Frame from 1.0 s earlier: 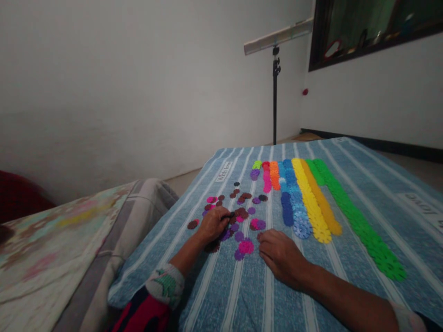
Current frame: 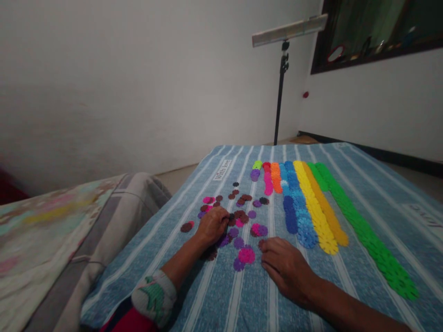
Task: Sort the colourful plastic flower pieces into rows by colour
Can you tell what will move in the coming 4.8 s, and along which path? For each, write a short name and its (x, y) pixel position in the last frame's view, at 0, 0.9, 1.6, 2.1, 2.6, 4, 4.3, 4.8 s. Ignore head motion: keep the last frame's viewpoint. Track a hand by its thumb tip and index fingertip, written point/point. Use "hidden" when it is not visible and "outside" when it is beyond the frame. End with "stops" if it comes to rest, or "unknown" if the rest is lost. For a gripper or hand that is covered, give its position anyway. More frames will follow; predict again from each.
left hand: (226, 220)/(228, 223) (226, 219)/(229, 220) (221, 214)/(225, 215) (204, 213)/(206, 213) (203, 218)/(201, 218) (200, 211)/(198, 210) (206, 210)/(205, 212) (207, 211)/(205, 210)

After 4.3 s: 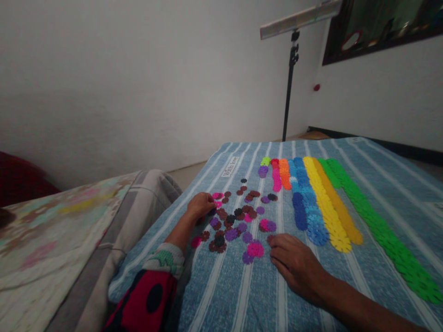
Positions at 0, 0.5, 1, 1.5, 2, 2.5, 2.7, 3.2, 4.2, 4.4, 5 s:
pink plastic flower piece: (217, 205) (218, 204) (219, 202) (220, 197) (273, 189) (277, 186) stops
left hand: (215, 205)/(213, 207) (216, 206)/(214, 205) (217, 206)/(219, 202) (222, 200)/(217, 202) (269, 189)/(269, 190) (272, 185)/(275, 185) (273, 182)/(276, 183) (266, 182)/(268, 177) (214, 198)/(214, 194) (215, 197)/(215, 195) (219, 192)/(216, 193)

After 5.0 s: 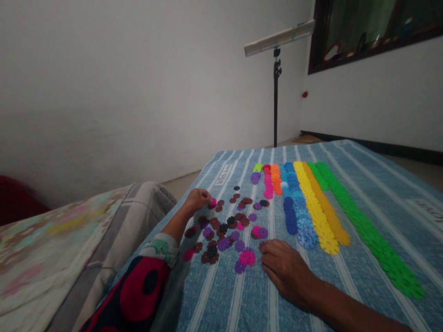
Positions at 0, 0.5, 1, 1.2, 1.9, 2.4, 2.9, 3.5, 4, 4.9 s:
pink plastic flower piece: (213, 201) (269, 194) (269, 195) (269, 195) (269, 195) (269, 195) (269, 195) hidden hidden hidden
pink plastic flower piece: (211, 206) (211, 206) hidden hidden hidden (214, 203) (234, 195) (269, 196) stops
left hand: (213, 201)/(211, 202) (263, 194)/(265, 195) (237, 193)/(240, 191) (217, 200)/(220, 199) (214, 207)/(215, 205) (213, 204)/(215, 203) (236, 195)/(235, 196) (266, 194)/(268, 195) (249, 203)/(254, 201) (236, 235)/(239, 239)

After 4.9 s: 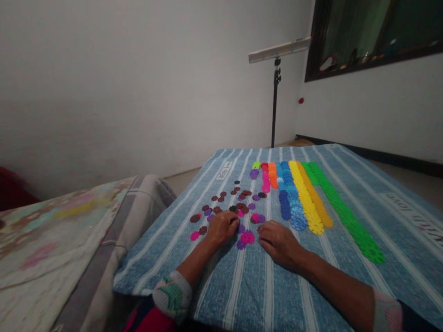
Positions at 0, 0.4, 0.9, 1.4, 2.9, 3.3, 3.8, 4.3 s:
left hand: (236, 221)/(238, 225) (233, 226)/(235, 229) (234, 226)/(235, 229) (234, 226)/(235, 229) (234, 227)/(237, 230) (237, 226)/(239, 230) (258, 219)/(256, 217) (256, 220)/(252, 217)

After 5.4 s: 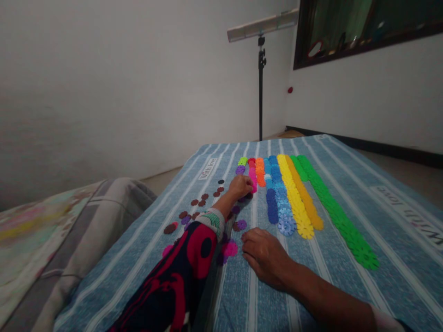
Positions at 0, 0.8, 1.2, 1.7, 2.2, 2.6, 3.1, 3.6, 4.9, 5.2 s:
left hand: (250, 189)/(253, 187) (250, 196)/(245, 193) (250, 196)/(247, 195) (247, 199)/(241, 199) (248, 198)/(246, 196) (243, 202)/(237, 196) (253, 195)/(249, 190) (252, 191)/(248, 187) (224, 223)/(228, 220) (222, 222)/(219, 224)

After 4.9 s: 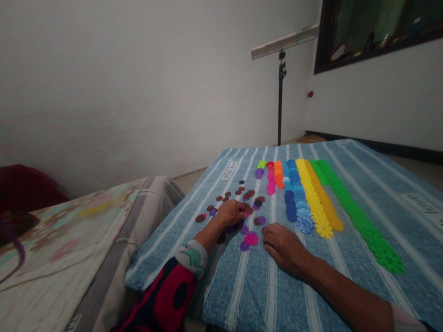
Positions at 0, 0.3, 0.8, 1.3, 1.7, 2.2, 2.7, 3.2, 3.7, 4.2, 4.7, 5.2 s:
pink plastic flower piece: (245, 213) (245, 213) (245, 213) (248, 201) (266, 193) (272, 190) stops
pink plastic flower piece: (249, 239) (249, 239) (249, 239) (249, 239) (249, 239) (249, 239) (249, 239) (249, 239) (249, 239) (249, 239) (257, 216) (264, 198)
left hand: (245, 215)/(248, 213) (243, 215)/(240, 216) (244, 214)/(240, 215) (249, 203)/(242, 204) (261, 194)/(263, 194) (267, 190)/(270, 190) (247, 194)/(249, 196) (231, 217)/(234, 221) (223, 229)/(227, 234) (253, 242)/(249, 247) unknown

